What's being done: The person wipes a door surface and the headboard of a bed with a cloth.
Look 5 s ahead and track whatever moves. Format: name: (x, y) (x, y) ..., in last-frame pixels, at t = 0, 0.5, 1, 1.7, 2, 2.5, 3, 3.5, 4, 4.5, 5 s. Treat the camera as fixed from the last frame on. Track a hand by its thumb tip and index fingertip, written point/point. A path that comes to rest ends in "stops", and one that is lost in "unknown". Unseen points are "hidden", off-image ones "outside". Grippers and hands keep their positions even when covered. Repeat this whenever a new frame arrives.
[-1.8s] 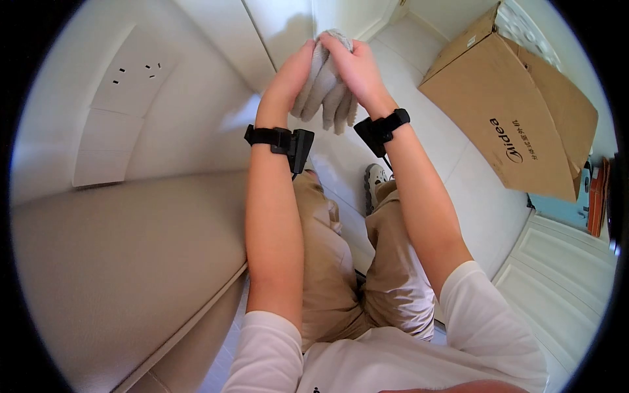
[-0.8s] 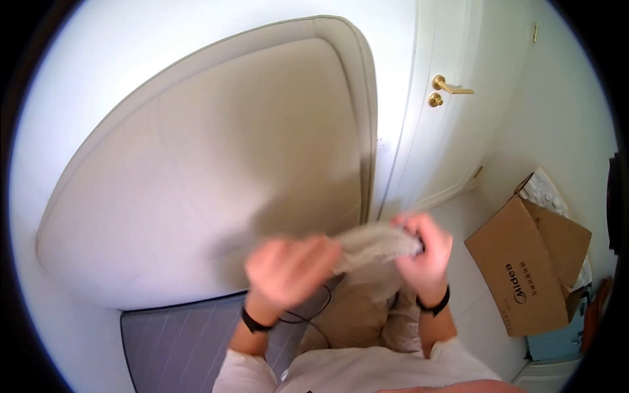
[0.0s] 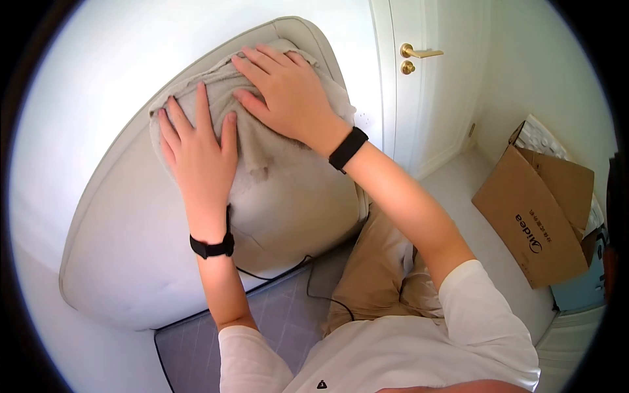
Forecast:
beige cleaning cloth: (246, 118) (253, 140) (313, 233) (271, 164) (289, 182) (299, 190) (335, 233) (315, 250) (343, 268) (342, 279) (369, 264)
left hand: (227, 117)/(204, 85) (254, 162)/(229, 132) (313, 247)/(302, 235) (263, 172)/(229, 148) (297, 196)/(265, 181) (306, 200)/(276, 176) (295, 233)/(298, 214) (287, 239)/(290, 224) (322, 254)/(326, 241) (322, 270)/(327, 258) (357, 253)/(389, 254)
right hand: (244, 93)/(241, 62) (283, 138)/(264, 109) (330, 227)/(326, 212) (291, 143)/(278, 111) (327, 180)/(316, 150) (341, 180)/(341, 164) (396, 160)/(383, 133) (457, 164)/(434, 119) (528, 233)/(519, 170) (558, 183)/(550, 125) (552, 157)/(542, 103)

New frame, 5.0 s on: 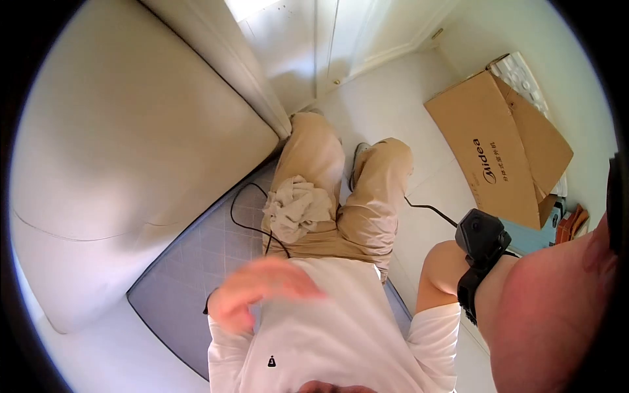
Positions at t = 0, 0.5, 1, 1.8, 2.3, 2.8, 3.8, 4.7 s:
beige cleaning cloth: (298, 207) (298, 207) (298, 207) (298, 207) (298, 207) (298, 207) (298, 207) (230, 235)
left hand: (257, 320)/(305, 295) outside outside outside outside outside (181, 242)/(195, 262) (204, 225)/(209, 211)

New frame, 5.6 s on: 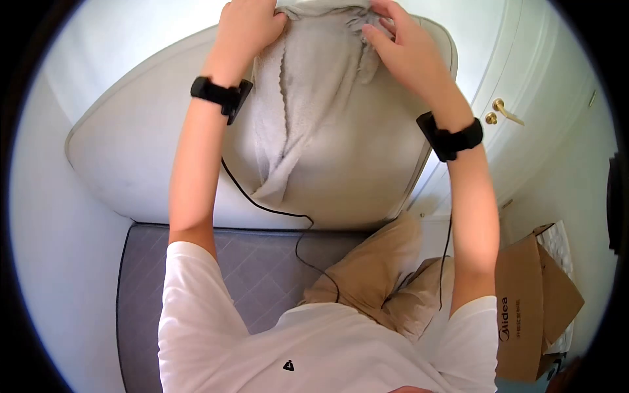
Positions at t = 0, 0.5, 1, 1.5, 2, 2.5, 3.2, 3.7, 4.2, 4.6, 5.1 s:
beige cleaning cloth: (313, 79) (295, 107) (317, 82) (299, 107) (319, 72) (324, 63) (334, 196) (369, 181) (370, 187) (373, 153) (368, 79)
left hand: (284, 0)/outside (271, 25)/(275, 23) (268, 31)/(269, 21) (275, 32)/(270, 20) (300, 97)/(275, 58) (294, 112)/(263, 85) (312, 162)/(321, 135) (330, 176)/(325, 132) (304, 173)/(310, 159) (290, 142)/(274, 100) (353, 78)/(338, 39)
right hand: (370, 24)/outside (605, 240)/(607, 200) unknown

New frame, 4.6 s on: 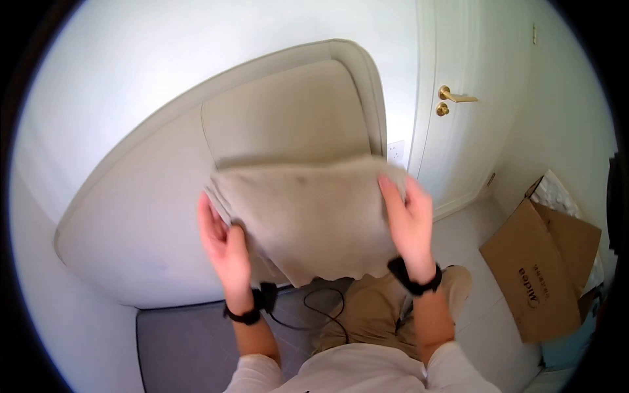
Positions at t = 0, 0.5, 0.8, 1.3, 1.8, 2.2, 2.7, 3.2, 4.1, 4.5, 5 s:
beige cleaning cloth: (310, 216) (276, 143) (282, 119) (290, 141) (467, 138) (439, 164) (405, 161) (411, 170) (419, 176) (422, 170) (418, 177)
left hand: (234, 226)/(207, 190) (269, 143)/(241, 109) (300, 182)/(282, 142) (305, 178)/(284, 149) (470, 159)/(461, 128) (451, 174)/(441, 158) (419, 170)/(412, 152) (427, 179)/(422, 162) (429, 190)/(430, 171) (433, 182)/(435, 167) (426, 185)/(429, 177)
right hand: (385, 177)/(378, 179) (291, 118)/(297, 80) (304, 150)/(306, 104) (324, 156)/(329, 118) (483, 150)/(489, 139) (453, 183)/(455, 172) (432, 182)/(433, 170) (422, 172)/(430, 162) (426, 178)/(428, 172) (431, 172)/(432, 167) (429, 179)/(418, 178)

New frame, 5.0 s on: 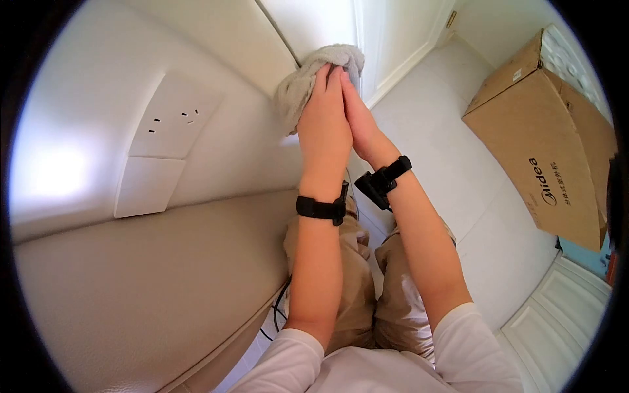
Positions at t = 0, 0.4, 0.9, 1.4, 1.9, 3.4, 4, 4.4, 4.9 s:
beige cleaning cloth: (313, 79) (315, 84) (329, 78) (344, 59) (328, 78) (331, 57) (325, 48) (364, 74) (350, 57)
left hand: (341, 93)/(340, 69) (335, 96)/(334, 85) (327, 87)/(321, 66) (300, 80)/(311, 59) (205, 129)/(252, 93) (308, 87)/(315, 76) (319, 85)/(337, 87) (329, 90)/(344, 99) (333, 129)/(329, 129)
right hand: (343, 72)/(317, 76) (334, 77)/(318, 79) (313, 93)/(317, 78) (315, 95)/(322, 71) (309, 102)/(318, 72) (324, 107)/(316, 88) (323, 96)/(321, 68) (399, 53)/(365, 41) (361, 62)/(338, 54)

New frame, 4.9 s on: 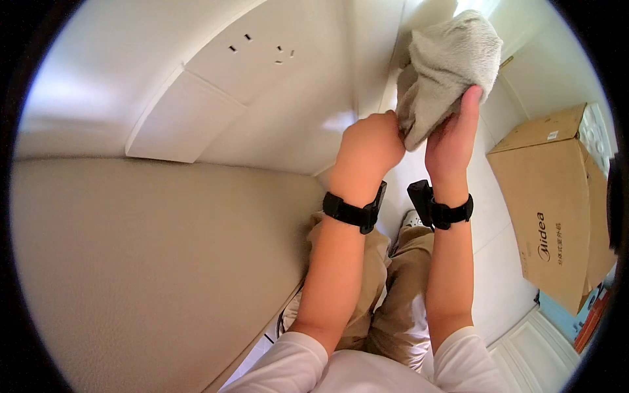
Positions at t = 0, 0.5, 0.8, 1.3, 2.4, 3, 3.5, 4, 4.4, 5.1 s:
beige cleaning cloth: (447, 69) (389, 59) (352, 41) (390, 45) (490, 157) (440, 99) (446, 115) (470, 122) (458, 118) (440, 108)
left hand: (396, 132)/(389, 130) (415, 74)/(391, 49) (364, 56)/(384, 64) (386, 59)/(396, 84) (481, 146)/(468, 136) (438, 72)/(435, 75) (432, 71)/(432, 81) (483, 96)/(476, 122) (456, 79)/(449, 102) (448, 91)/(438, 82)
right hand: (474, 82)/(440, 61) (426, 76)/(420, 51) (409, 80)/(409, 58) (407, 76)/(456, 49) (537, 127)/(525, 115) (463, 103)/(445, 102) (480, 109)/(467, 90) (496, 98)/(457, 97) (478, 106)/(461, 91) (455, 98)/(438, 90)

